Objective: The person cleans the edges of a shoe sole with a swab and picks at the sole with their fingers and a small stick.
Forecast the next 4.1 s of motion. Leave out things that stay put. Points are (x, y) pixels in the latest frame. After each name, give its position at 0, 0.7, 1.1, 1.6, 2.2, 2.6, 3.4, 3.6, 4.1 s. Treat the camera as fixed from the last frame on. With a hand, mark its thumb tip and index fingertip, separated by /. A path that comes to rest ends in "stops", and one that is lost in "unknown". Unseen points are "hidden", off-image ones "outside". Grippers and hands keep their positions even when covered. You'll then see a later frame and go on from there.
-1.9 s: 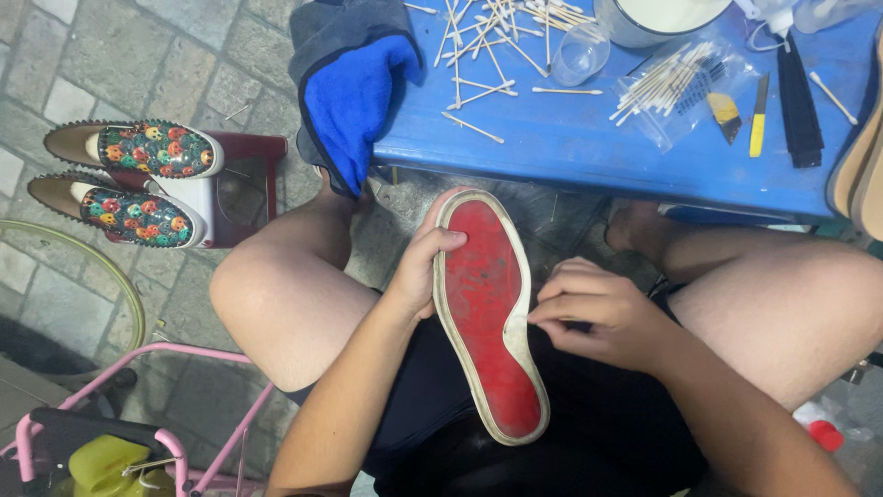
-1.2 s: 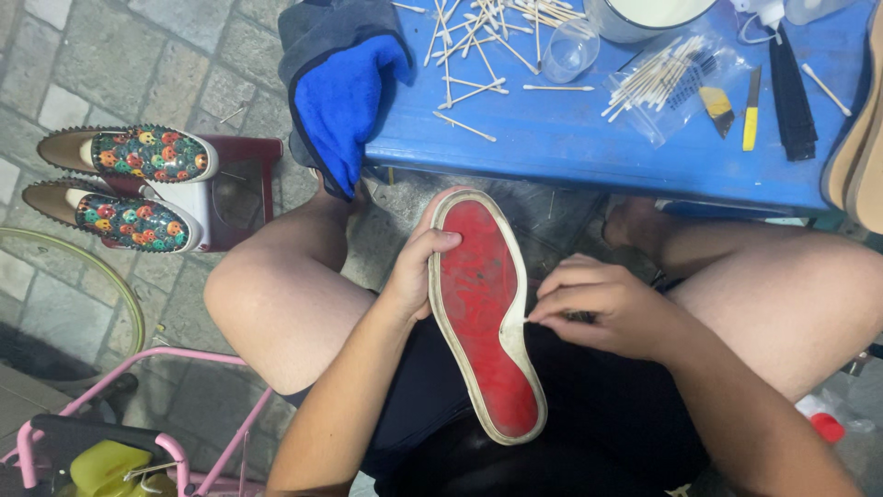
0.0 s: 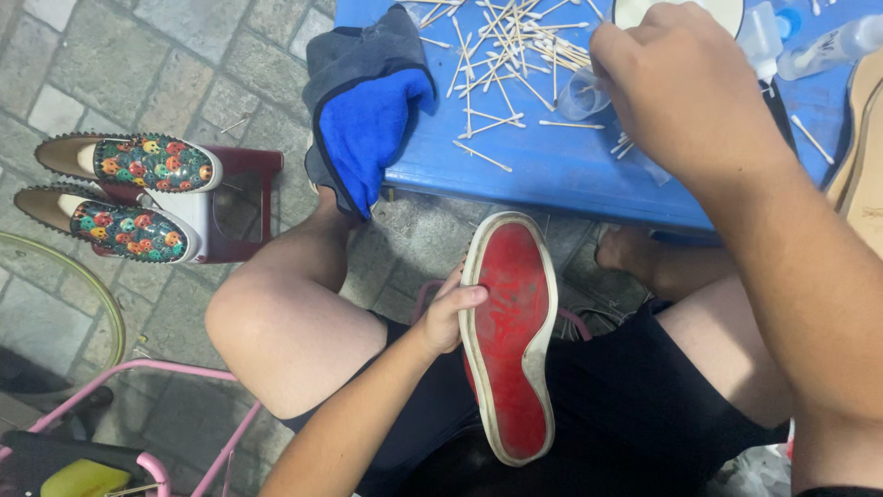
red-soled shoe: (508, 335) (431, 275) (448, 288) (454, 287) stops
wooden cotton swab: (596, 86) (574, 205) (509, 288) (506, 297) (507, 310) (505, 290) (497, 295) (497, 309) (493, 313)
left hand: (479, 292)/(507, 248) (383, 226)/(428, 191) (398, 222)/(447, 200) (407, 229)/(454, 205) (406, 228)/(455, 205) (403, 224)/(455, 203) (412, 226)/(451, 193) stops
right hand: (609, 75)/(622, 75) (591, 210)/(593, 191) (515, 297)/(508, 282) (524, 312)/(505, 294) (528, 317)/(507, 305) (524, 304)/(502, 292) (515, 312)/(497, 300) (513, 314)/(492, 305) (514, 323)/(488, 313)

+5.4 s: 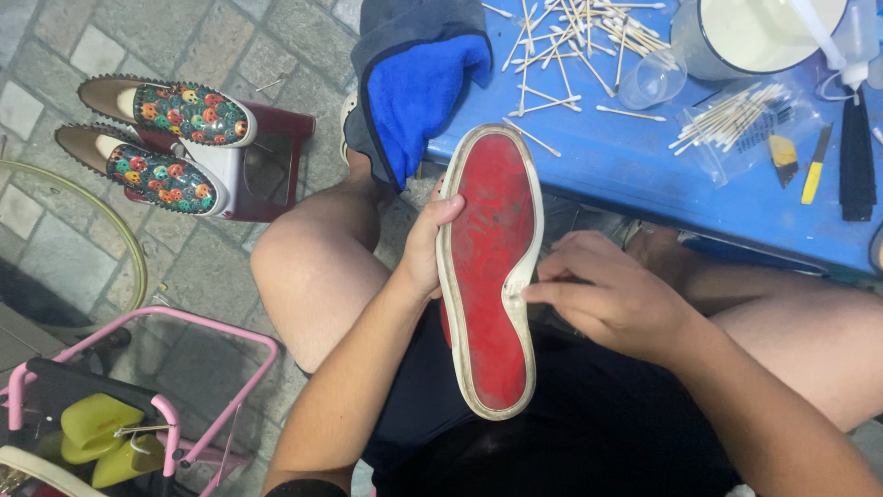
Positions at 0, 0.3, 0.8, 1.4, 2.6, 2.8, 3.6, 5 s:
wooden cotton swab: (530, 294) (533, 300) (528, 280) (529, 274) (617, 104) stops
wooden cotton swab: hidden hidden hidden hidden hidden (690, 137) (726, 126) (540, 282)
clear plastic bag of cotton swabs: (742, 121) (742, 121) (742, 121) (742, 121) (742, 121) (767, 105) (755, 132) (729, 140)
left hand: (456, 200)/(493, 167) (457, 199)/(491, 163) (457, 199)/(495, 165) (457, 198)/(489, 161) (437, 209)/(486, 194) (437, 208)/(486, 193) (451, 198)/(499, 189) (440, 186)/(491, 180)
right hand: (550, 305)/(527, 295) (554, 306)/(531, 296) (545, 294)/(525, 283) (546, 292)/(527, 279) (699, 145)/(683, 139) (696, 148)/(682, 147) (721, 133)/(726, 119) (540, 292)/(543, 273)

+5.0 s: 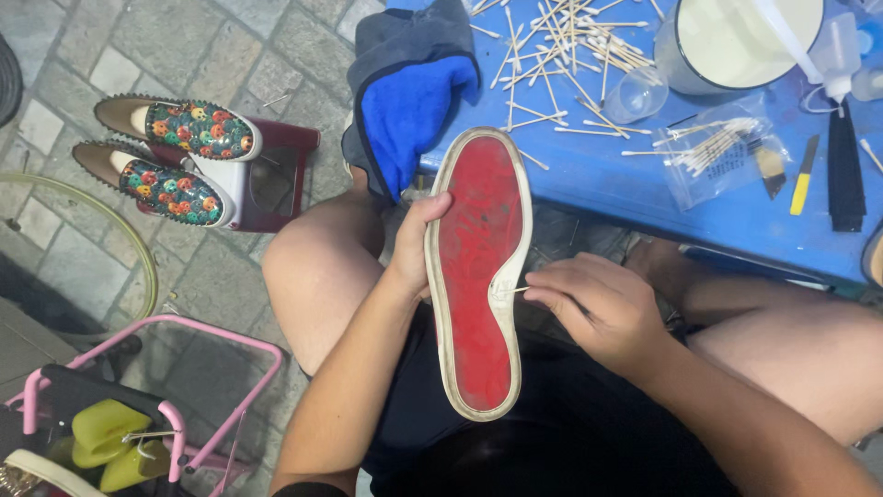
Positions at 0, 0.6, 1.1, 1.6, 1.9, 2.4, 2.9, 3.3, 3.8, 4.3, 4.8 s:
red-soled shoe: (476, 272) (480, 270) (479, 269) (479, 270) (473, 268) (483, 348) (501, 361) (473, 273) (485, 219) (490, 223) (484, 227)
wooden cotton swab: (535, 287) (524, 285) (532, 274) (535, 305) (561, 268) (652, 87) (661, 78) (610, 218) (564, 246) (574, 233) (554, 248)
left hand: (439, 195)/(489, 189) (443, 192)/(493, 190) (443, 192)/(493, 190) (443, 192)/(494, 189) (429, 190)/(483, 178) (441, 263)/(499, 254) (457, 376)/(501, 295) (438, 265)/(480, 219) (454, 189)/(489, 164) (461, 190)/(501, 171) (456, 193)/(498, 174)
right hand: (535, 297)/(538, 279) (536, 295)/(520, 278) (543, 289)/(528, 273) (543, 306)/(530, 296) (566, 272)/(562, 259) (661, 88)/(667, 94) (664, 83)/(672, 77) (630, 219)/(618, 210) (577, 250)/(573, 236) (587, 242)/(580, 227) (561, 263)/(556, 241)

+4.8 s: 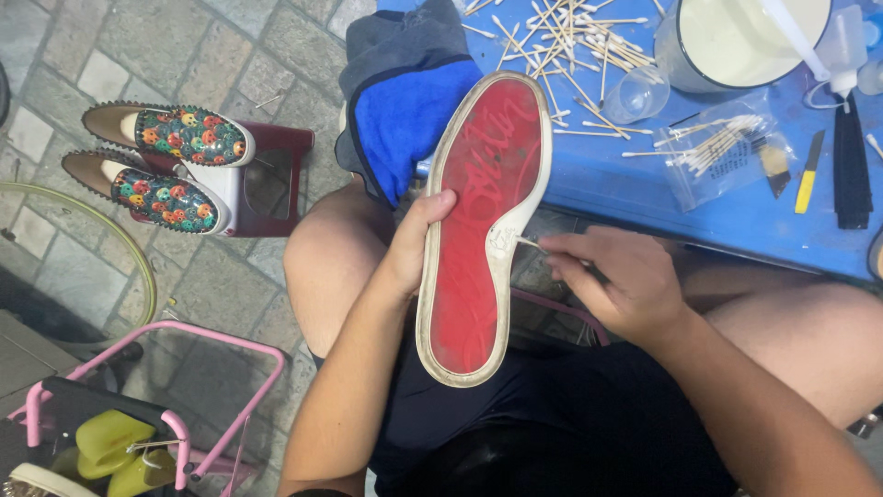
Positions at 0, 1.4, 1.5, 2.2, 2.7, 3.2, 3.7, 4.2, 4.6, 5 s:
wooden cotton swab: (548, 248) (549, 253) (550, 254) (551, 257) (540, 282) (543, 264) (729, 80) (664, 98) (652, 98) (582, 249)
left hand: (448, 195)/(490, 174) (456, 195)/(486, 148) stops
right hand: (556, 263)/(550, 242) (556, 266)/(549, 252) (557, 266)/(548, 251) (551, 268)/(543, 256) (544, 284)/(538, 275) (545, 275)/(536, 259) (702, 119)/(709, 112) (669, 103)/(673, 90) (646, 102)/(657, 94) (586, 258)/(581, 240)

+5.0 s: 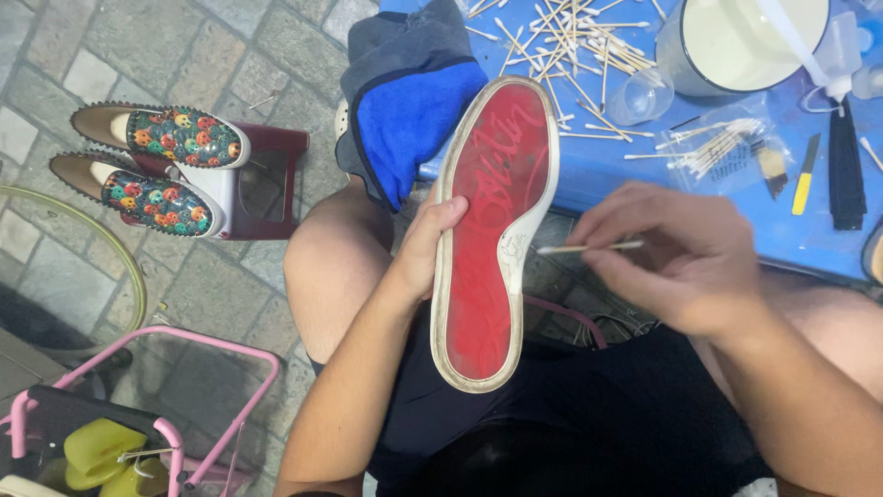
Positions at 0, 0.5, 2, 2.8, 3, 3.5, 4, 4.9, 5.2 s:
wooden cotton swab: (589, 247) (539, 247) (540, 252) (543, 272) (538, 253) (537, 280) (534, 252) (549, 263) (546, 257)
right hand: (593, 256)/(588, 239) (557, 258)/(542, 239) (553, 260)/(544, 249) (552, 280)/(542, 267) (555, 268)/(539, 255) (550, 280)/(533, 268) (548, 261)/(530, 248) (564, 273)/(548, 258) (565, 267)/(549, 249)

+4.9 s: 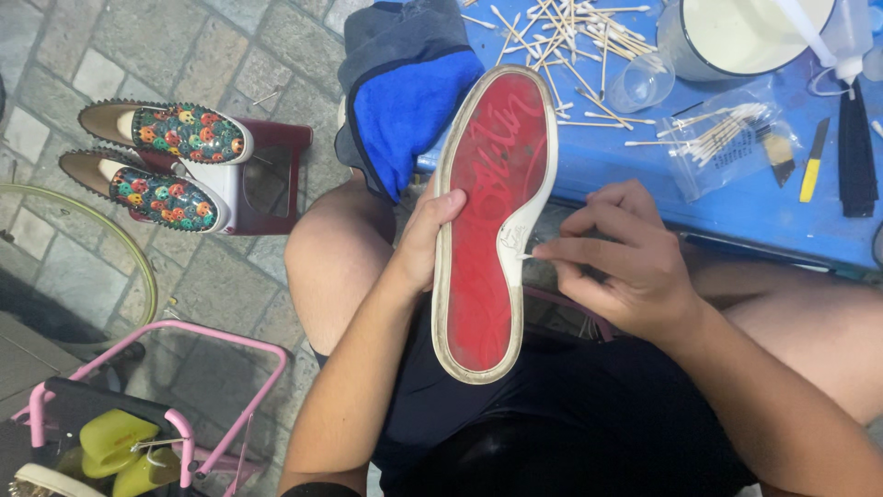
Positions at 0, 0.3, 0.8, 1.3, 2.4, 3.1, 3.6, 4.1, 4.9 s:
wooden cotton swab: (544, 255) (540, 249) (531, 235) (524, 242) (624, 152) (642, 60) (539, 280) (538, 291) (542, 284)
right hand: (560, 264)/(542, 250) (560, 259)/(543, 241) (548, 249)/(528, 230) (542, 259)/(523, 241) (632, 168)/(634, 154) (689, 99)/(675, 82) (553, 283)/(548, 270) (531, 300)/(535, 290) (533, 297)/(533, 287)

